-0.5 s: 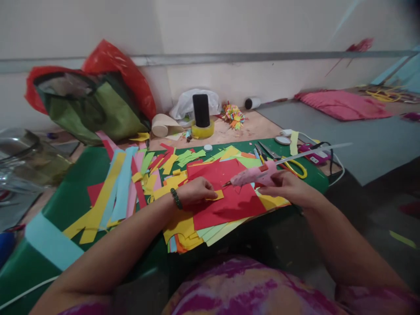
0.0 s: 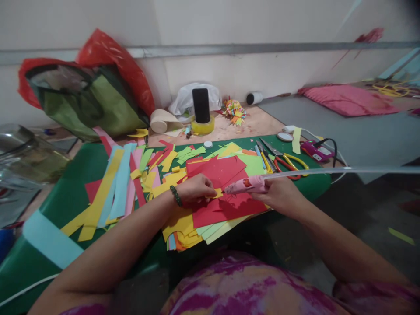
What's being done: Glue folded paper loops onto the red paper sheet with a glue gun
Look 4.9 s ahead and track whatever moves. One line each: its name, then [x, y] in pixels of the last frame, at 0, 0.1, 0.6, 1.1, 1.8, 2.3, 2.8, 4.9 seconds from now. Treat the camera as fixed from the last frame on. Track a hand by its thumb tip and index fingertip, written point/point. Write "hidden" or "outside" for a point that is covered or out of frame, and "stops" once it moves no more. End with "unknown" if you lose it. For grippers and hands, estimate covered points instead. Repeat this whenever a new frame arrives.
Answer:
pink hot glue gun: [248, 185] [246, 184] [240, 183] [237, 183] [239, 183] [240, 182] [244, 188] [251, 134]
short yellow paper strip: [217, 193] [216, 194] [216, 193] [216, 193] [216, 193] [217, 193] [217, 194] [216, 184]
left hand: [218, 195]/[209, 198] [217, 195]/[209, 198] [216, 196]/[210, 199] [217, 196]/[210, 199] [217, 197]/[210, 198] [217, 196]/[210, 198] [216, 196]/[210, 198] [219, 184]/[208, 189]
right hand: [250, 191]/[253, 195] [250, 191]/[255, 195] [248, 187]/[251, 189] [246, 188]/[252, 191] [249, 189]/[253, 193] [247, 186]/[249, 186] [251, 192]/[256, 195] [245, 146]/[249, 148]

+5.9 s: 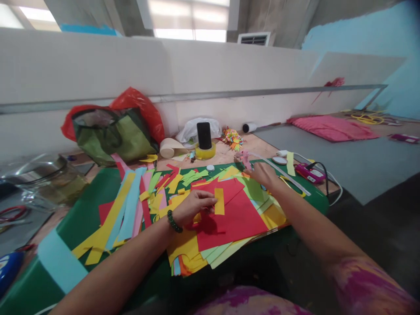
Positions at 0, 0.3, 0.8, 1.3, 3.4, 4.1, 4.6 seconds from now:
left hand: [222, 201]/[214, 206] [224, 199]/[217, 206] [225, 201]/[221, 207] [224, 207]/[224, 214] unknown

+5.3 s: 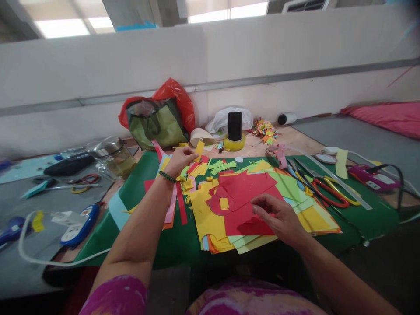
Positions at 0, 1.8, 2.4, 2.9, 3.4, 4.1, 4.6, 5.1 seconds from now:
pink hot glue gun: [278, 154] [290, 184] [283, 194] [282, 199] [280, 196] [287, 170] [290, 156] [288, 159]
short yellow paper strip: [199, 150] [250, 202] [251, 203] [250, 202] [249, 202] [250, 202] [247, 200] [246, 193]
left hand: [203, 155]/[195, 157] [243, 201]/[241, 203] [243, 201]/[241, 203] [242, 201]/[241, 203] [243, 201]/[241, 203] [243, 201]/[241, 203] [244, 200]/[240, 202] [246, 193]/[239, 193]
right hand: [251, 204]/[251, 206] [288, 194]/[302, 200] [276, 205]/[289, 212] [277, 210]/[294, 217] [276, 206]/[294, 213] unknown

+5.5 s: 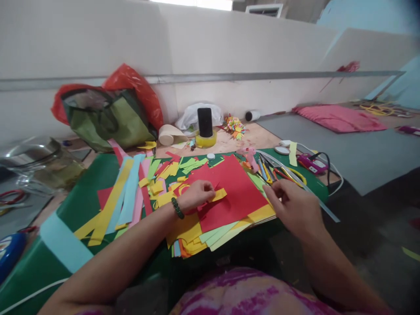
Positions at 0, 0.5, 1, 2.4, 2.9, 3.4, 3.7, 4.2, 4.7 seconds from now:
short yellow paper strip: [219, 194] [214, 185] [217, 176] [226, 186] [227, 189] [225, 196] [219, 194] [102, 142] hidden
left hand: [215, 195]/[212, 197] [213, 186]/[207, 185] [221, 182]/[209, 182] [223, 190]/[222, 192] [223, 193]/[223, 194] [232, 200]/[222, 201] [221, 200]/[217, 196] [106, 146]/[108, 147] [158, 176]/[150, 177]
right hand: [260, 188]/[266, 197] [233, 208]/[229, 211] [229, 188]/[216, 186] [225, 184]/[232, 187] [225, 185]/[233, 177] [228, 185]/[231, 180] [218, 188]/[218, 206] [220, 201]/[226, 213] [223, 201]/[218, 193]

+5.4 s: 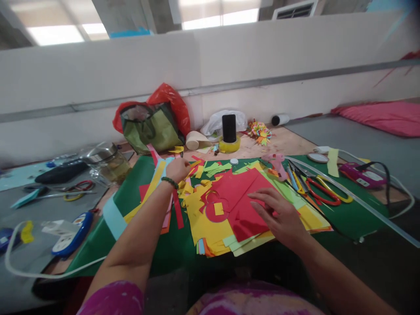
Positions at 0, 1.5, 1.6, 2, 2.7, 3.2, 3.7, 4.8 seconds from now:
pink hot glue gun: [276, 164] [306, 166] [305, 174] [284, 203] [284, 204] [287, 208] [285, 205] hidden
left hand: [188, 166]/[189, 168] [242, 211]/[248, 210] [242, 210]/[248, 210] [242, 212]/[245, 211] [242, 212]/[246, 211] [242, 212]/[245, 211] [242, 212]/[246, 212] [238, 207]/[239, 209]
right hand: [253, 203]/[246, 200] [293, 177]/[281, 172] [294, 185]/[279, 178] [276, 214]/[264, 208] [276, 216]/[268, 212] [279, 221]/[270, 216] [277, 218]/[272, 216] unknown

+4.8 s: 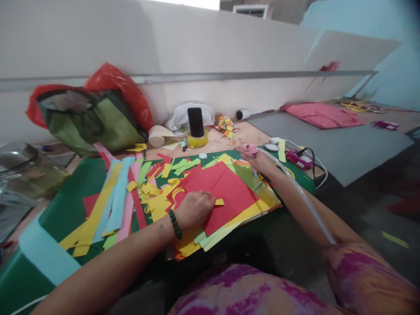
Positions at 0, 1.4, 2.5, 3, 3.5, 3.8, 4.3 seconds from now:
short yellow paper strip: [219, 202] [213, 192] [218, 188] [218, 190] [220, 196] [198, 184] hidden
left hand: [207, 204]/[209, 205] [217, 187]/[214, 194] [217, 190]/[217, 195] [216, 193]/[217, 198] [221, 200]/[219, 199] [194, 185]/[194, 184] [162, 170]/[152, 179]

